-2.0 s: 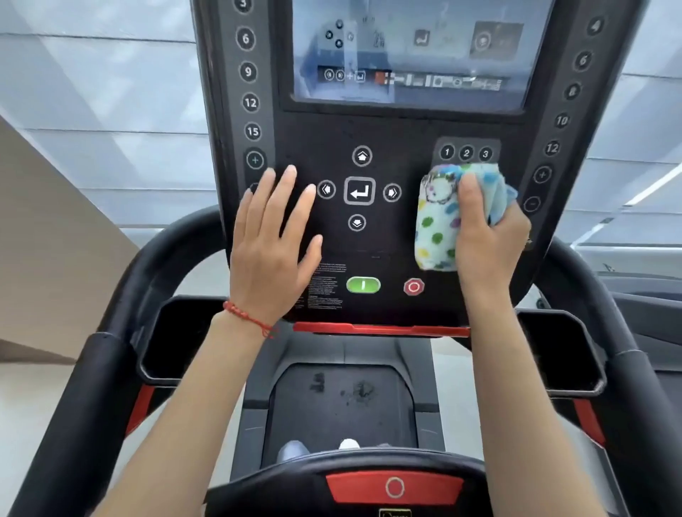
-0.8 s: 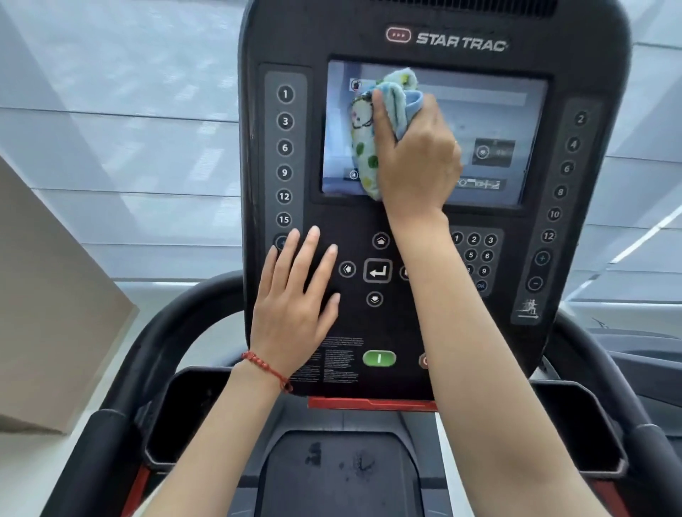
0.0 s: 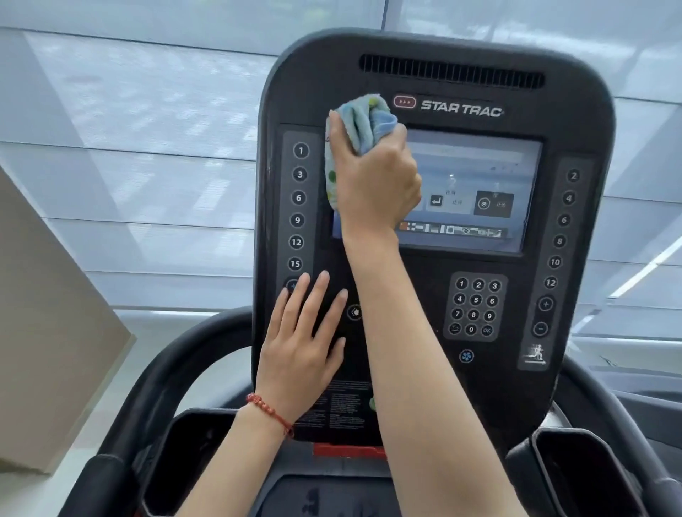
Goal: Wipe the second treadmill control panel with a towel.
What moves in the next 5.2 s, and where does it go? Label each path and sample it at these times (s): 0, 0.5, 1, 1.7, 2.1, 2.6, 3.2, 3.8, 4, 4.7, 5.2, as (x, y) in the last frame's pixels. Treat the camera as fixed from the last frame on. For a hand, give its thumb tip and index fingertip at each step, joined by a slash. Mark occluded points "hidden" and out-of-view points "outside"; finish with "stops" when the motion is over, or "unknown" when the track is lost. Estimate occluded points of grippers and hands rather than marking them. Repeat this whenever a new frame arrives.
blue polka-dot towel: (356, 141) (549, 177) (397, 203) (298, 103) (286, 155) (320, 278) (396, 301) (462, 345) (390, 351) (447, 385) (509, 387)
left hand: (338, 325)/(338, 285) (340, 324)/(339, 285) (339, 325)/(339, 285) (294, 347)/(293, 306) (290, 349)/(291, 306) (284, 368)/(280, 323) (285, 350)/(286, 307) (286, 369)/(285, 324) (283, 374)/(281, 328) (313, 385)/(312, 341) (374, 378)/(376, 336)
right hand: (327, 111)/(371, 141) (555, 137)/(566, 170) (375, 181)/(403, 209) (267, 71)/(322, 87) (254, 145)/(309, 147) (301, 259)/(342, 271) (385, 271)/(404, 298) (469, 323)/(479, 344) (391, 326)/(403, 346) (452, 361)/(459, 380) (521, 367)/(524, 384)

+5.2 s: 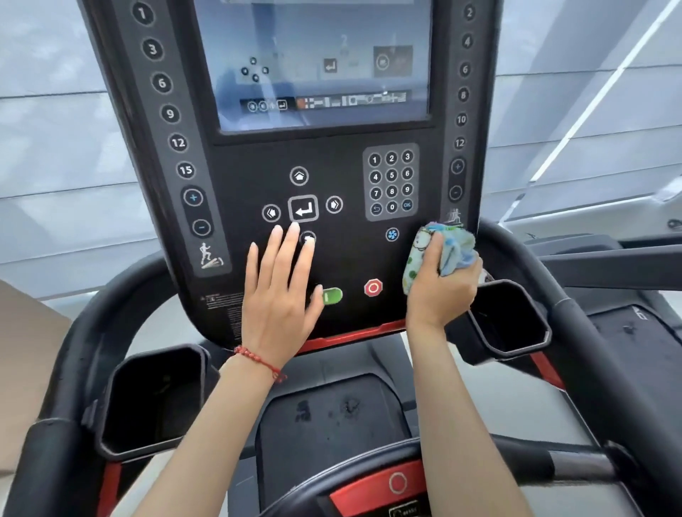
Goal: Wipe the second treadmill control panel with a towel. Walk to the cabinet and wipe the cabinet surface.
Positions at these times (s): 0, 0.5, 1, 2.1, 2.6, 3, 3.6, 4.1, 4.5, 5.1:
blue polka-dot towel: (436, 254) (446, 179) (411, 148) outside (467, 57) (452, 175) (471, 255) (602, 406) outside hidden
left hand: (311, 276)/(304, 235) (345, 248)/(336, 208) (349, 246)/(340, 209) (377, 215)/(370, 174) (376, 217)/(369, 175) (376, 215)/(369, 174) (391, 246)/(387, 203) (497, 338)/(510, 293) outside outside
right hand: (443, 231)/(450, 248) (449, 148)/(464, 169) (405, 125)/(426, 137) outside (466, 21)/(483, 46) (450, 149)/(459, 168) (472, 222)/(478, 236) (626, 369)/(619, 392) outside unknown

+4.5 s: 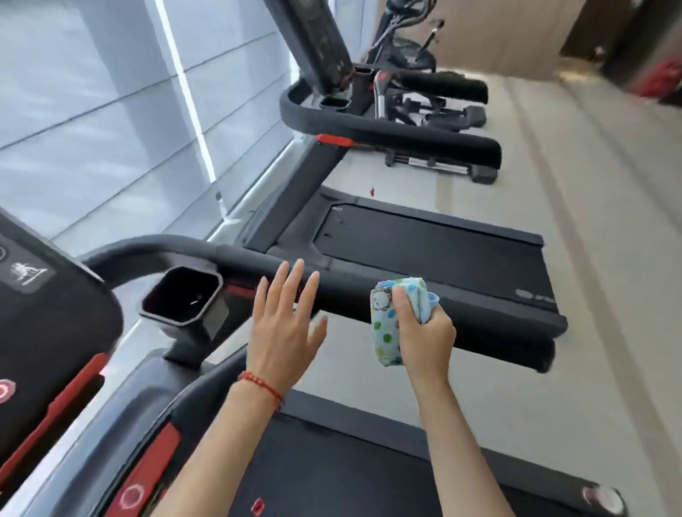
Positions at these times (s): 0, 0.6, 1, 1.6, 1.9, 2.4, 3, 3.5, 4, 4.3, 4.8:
blue polka-dot towel: (399, 318) outside outside outside outside outside outside outside outside outside outside
left hand: (320, 311)/(312, 275) (574, 372)/(579, 336) outside outside outside outside outside outside outside outside outside
right hand: (400, 287)/(401, 301) outside outside outside outside outside outside outside outside outside outside

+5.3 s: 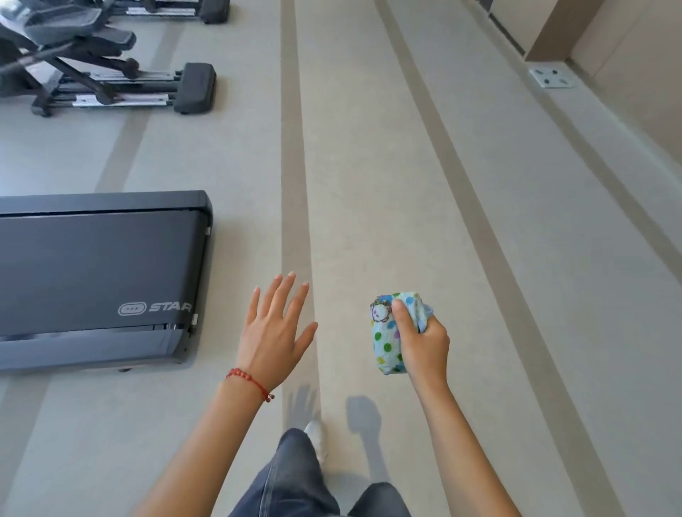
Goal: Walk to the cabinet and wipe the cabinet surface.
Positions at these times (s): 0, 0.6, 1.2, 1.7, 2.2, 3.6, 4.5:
blue polka-dot towel: (397, 329) (411, 165) (397, 79) (381, 28) outside outside outside
left hand: (315, 314)/(301, 287) (351, 164)/(339, 153) (353, 81)/(342, 73) (343, 29)/(335, 26) outside outside outside
right hand: (398, 301)/(397, 311) (412, 146)/(411, 154) (397, 64)/(396, 72) (380, 17)/(381, 21) outside outside outside

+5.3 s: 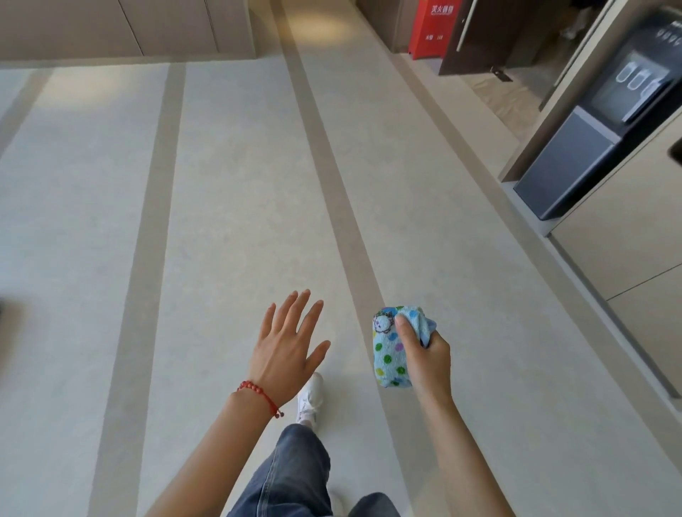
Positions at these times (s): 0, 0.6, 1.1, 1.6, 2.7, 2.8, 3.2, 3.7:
blue polka-dot towel: (400, 343) (426, 189) (507, 161) (593, 156) outside outside outside outside
left hand: (328, 328)/(317, 305) (378, 171)/(373, 164) (476, 135)/(468, 136) (566, 119)/(560, 120) outside outside outside outside
right hand: (398, 315)/(395, 324) (429, 173)/(428, 178) (512, 147)/(512, 152) (605, 144)/(600, 152) outside outside outside outside

